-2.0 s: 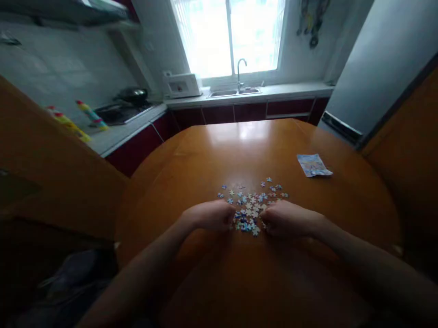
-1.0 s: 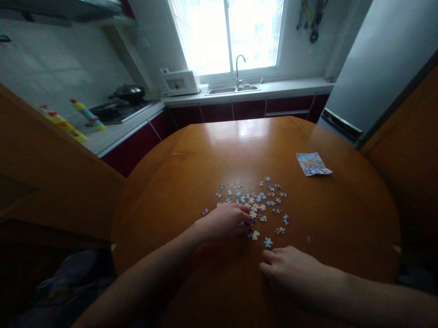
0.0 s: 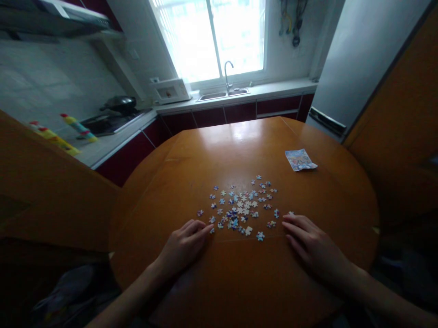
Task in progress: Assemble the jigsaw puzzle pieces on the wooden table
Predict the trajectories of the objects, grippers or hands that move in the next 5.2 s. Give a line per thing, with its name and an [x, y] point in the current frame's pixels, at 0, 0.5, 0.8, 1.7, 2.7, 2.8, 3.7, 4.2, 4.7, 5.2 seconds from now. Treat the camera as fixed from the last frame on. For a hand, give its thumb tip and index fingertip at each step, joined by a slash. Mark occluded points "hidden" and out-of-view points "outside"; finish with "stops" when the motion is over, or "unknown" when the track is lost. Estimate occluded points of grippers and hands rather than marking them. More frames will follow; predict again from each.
left hand: [205, 235]/[216, 230] [250, 235]/[252, 231] [255, 228]/[251, 232] [243, 216]/[242, 214] [209, 194]/[208, 196] [225, 197]/[225, 200] [243, 208]/[244, 210] [241, 203]/[243, 205] [243, 203]/[247, 201] [246, 199]/[246, 200]
right hand: [290, 235]/[280, 226] [274, 252]/[259, 227] [275, 237]/[265, 228] [270, 189]/[270, 193] [255, 202]/[257, 208] [257, 198]/[259, 204] [273, 189]/[275, 191] [248, 203]/[250, 207] stops

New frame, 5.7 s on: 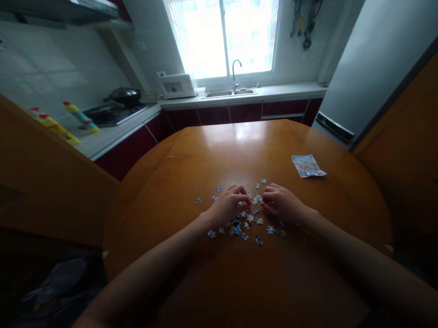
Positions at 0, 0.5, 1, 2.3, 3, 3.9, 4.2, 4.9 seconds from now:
pile of jigsaw puzzle pieces: [248, 214] [250, 212] [252, 213] [248, 213] [247, 212] [247, 214] [249, 221] [251, 224]
left hand: [251, 208]/[250, 208] [252, 218]/[251, 217] [253, 214]/[250, 215] [238, 226]/[237, 226] [224, 208]/[229, 188] [232, 196]/[231, 183] [246, 216]/[252, 196] [242, 221]/[241, 202]
right hand: [262, 203]/[267, 208] [260, 223]/[261, 222] [266, 215]/[268, 220] [257, 226]/[253, 227] [275, 204]/[269, 193] [262, 188]/[260, 176] [257, 217]/[246, 198] [258, 210]/[251, 199]

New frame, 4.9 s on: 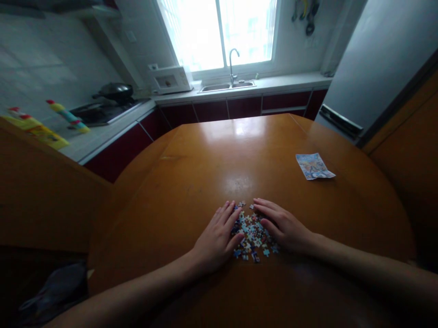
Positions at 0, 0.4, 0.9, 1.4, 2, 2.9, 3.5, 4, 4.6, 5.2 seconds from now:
pile of jigsaw puzzle pieces: [252, 233] [254, 232] [253, 239] [256, 256] stops
left hand: [241, 233]/[240, 209] [241, 219]/[242, 200] [251, 225]/[255, 203] [251, 242]/[257, 217] [232, 177]/[233, 173] [231, 187]/[235, 179] stops
right hand: [260, 220]/[251, 206] [268, 204]/[258, 196] [259, 225]/[248, 209] [264, 241]/[250, 223] [259, 175]/[254, 173] [262, 183]/[257, 176] stops

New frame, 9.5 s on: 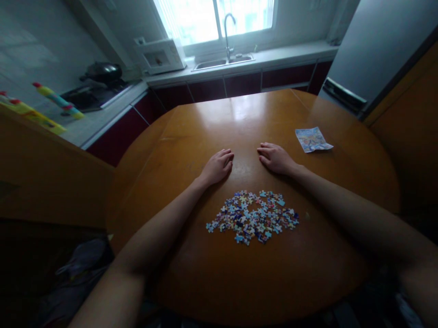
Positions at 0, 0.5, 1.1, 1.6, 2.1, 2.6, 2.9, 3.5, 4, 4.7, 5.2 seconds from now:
blue-purple jigsaw piece: hidden hidden hidden hidden hidden [245, 226] [231, 179] [233, 175] stops
left hand: [231, 163]/[235, 155] [231, 162]/[234, 156] [231, 163]/[235, 156] [255, 185]/[257, 184] [251, 232]/[248, 228] [249, 234]/[248, 232] [232, 179]/[232, 176] stops

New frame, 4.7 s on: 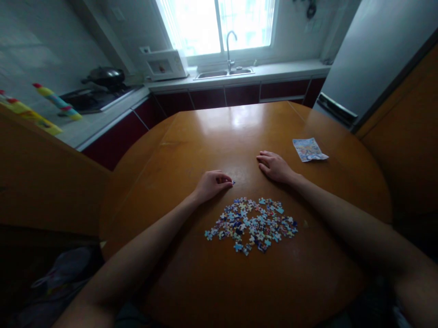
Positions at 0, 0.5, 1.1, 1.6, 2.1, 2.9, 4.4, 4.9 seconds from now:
blue-white jigsaw piece: hidden hidden hidden hidden hidden hidden [226, 212] [233, 192]
left hand: [233, 184]/[232, 183] [233, 184]/[232, 183] [233, 184]/[232, 183] [233, 185]/[231, 182] [230, 181]/[229, 181] [230, 202]/[230, 205] [218, 216]/[220, 219] [231, 194]/[232, 191]
right hand: [260, 165]/[256, 159] [260, 165]/[256, 159] [260, 165]/[256, 159] [260, 165]/[257, 158] [260, 165]/[257, 159] [250, 176]/[244, 176] [245, 183]/[244, 187] [246, 183]/[244, 187]

